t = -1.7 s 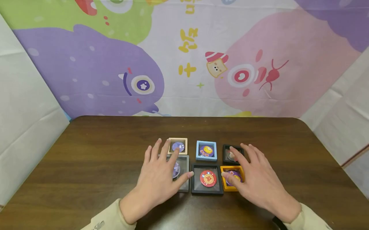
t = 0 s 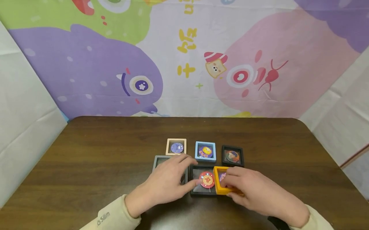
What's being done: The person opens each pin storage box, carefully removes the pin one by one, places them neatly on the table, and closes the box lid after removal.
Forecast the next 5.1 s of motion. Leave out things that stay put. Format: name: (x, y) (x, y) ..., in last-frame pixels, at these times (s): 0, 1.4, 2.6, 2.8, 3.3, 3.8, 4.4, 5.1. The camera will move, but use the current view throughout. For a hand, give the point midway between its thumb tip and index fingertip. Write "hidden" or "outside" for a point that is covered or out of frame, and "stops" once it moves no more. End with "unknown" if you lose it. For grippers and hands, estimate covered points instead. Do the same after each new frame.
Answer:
orange pin storage box: (228, 180) (209, 178) (204, 185) (202, 179) (205, 183) (207, 184) (205, 182) (199, 174)
purple pin with yellow cartoon animal: (225, 179) (208, 179) (203, 186) (201, 179) (205, 185) (207, 185) (208, 186) (211, 178)
left hand: (197, 170) (204, 179) (196, 168) (195, 164) (198, 169) (200, 171) (200, 171) (193, 163)
right hand: (221, 189) (207, 173) (206, 174) (211, 167) (209, 185) (210, 183) (212, 181) (213, 174)

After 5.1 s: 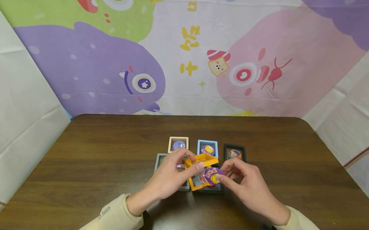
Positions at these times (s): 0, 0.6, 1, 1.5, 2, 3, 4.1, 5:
orange pin storage box: (201, 172) (195, 165) (196, 166) (197, 168) (197, 168) (205, 179) (210, 176) (211, 175)
purple pin with yellow cartoon animal: (214, 176) (211, 197) (210, 208) (210, 211) stops
left hand: (196, 161) (191, 155) (191, 156) (192, 157) (193, 158) (199, 166) (201, 165) (197, 164)
right hand: (216, 172) (210, 189) (208, 198) (207, 200) (207, 201) (219, 159) (217, 165) (217, 165)

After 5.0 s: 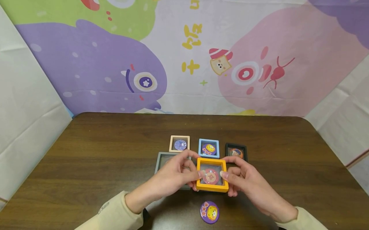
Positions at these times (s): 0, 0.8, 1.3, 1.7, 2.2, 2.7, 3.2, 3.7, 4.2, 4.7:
orange pin storage box: (212, 174) (216, 182) (228, 182) (246, 179) (253, 181) (251, 186) (248, 183) (246, 182) stops
left hand: (199, 163) (203, 171) (204, 170) (204, 174) (203, 174) (202, 177) stops
right hand: (218, 164) (207, 187) (217, 183) (232, 181) (241, 184) (239, 190) (236, 185) (233, 183) (220, 186) (218, 190)

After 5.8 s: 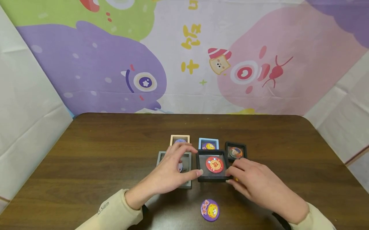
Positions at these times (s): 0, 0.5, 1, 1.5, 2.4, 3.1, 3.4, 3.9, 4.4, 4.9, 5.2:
large black pin storage box: (212, 165) (208, 165) (208, 163) (213, 165) (215, 169) (215, 171) (215, 171) (213, 175) (210, 177) (208, 174) (213, 179)
red round pin: (214, 165) (210, 164) (209, 161) (212, 163) (216, 168) (216, 171) (216, 171) (213, 173) (211, 177) (210, 174) (214, 178)
left hand: (197, 160) (201, 165) (200, 162) (202, 164) (206, 171) (206, 175) (206, 175) (202, 166) (198, 159) (197, 157) (200, 162)
right hand: (223, 177) (220, 177) (219, 169) (216, 167) (217, 164) (216, 166) (216, 166) (213, 168) (213, 170) (218, 169) (212, 179)

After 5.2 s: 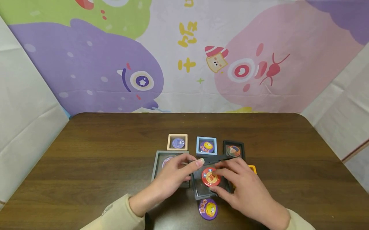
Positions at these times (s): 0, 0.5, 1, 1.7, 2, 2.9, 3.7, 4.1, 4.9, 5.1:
large black pin storage box: (210, 178) (210, 179) (201, 167) (201, 171) (201, 172) (207, 175) (207, 168) (209, 167) (214, 167) (213, 168)
red round pin: (211, 177) (215, 180) (228, 193) (227, 209) stops
left hand: (198, 161) (198, 162) (191, 153) (192, 156) (193, 157) (195, 159) (198, 171) (200, 170) (198, 157) (198, 158)
right hand: (209, 178) (210, 181) (223, 192) (222, 208) (221, 200) (216, 176) (216, 180) (220, 161) (225, 155) (224, 155)

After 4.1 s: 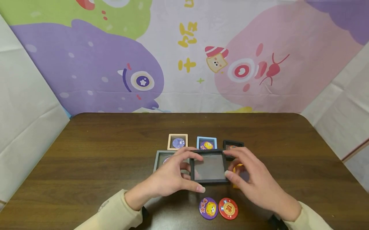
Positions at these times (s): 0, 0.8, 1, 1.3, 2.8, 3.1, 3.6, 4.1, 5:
left hand: (201, 170) (199, 156) (198, 157) (198, 158) (196, 161) (196, 162) (194, 161) (176, 149) (163, 170)
right hand: (221, 161) (225, 155) (224, 154) (223, 155) (221, 168) (221, 169) (221, 171) (220, 175) (220, 175)

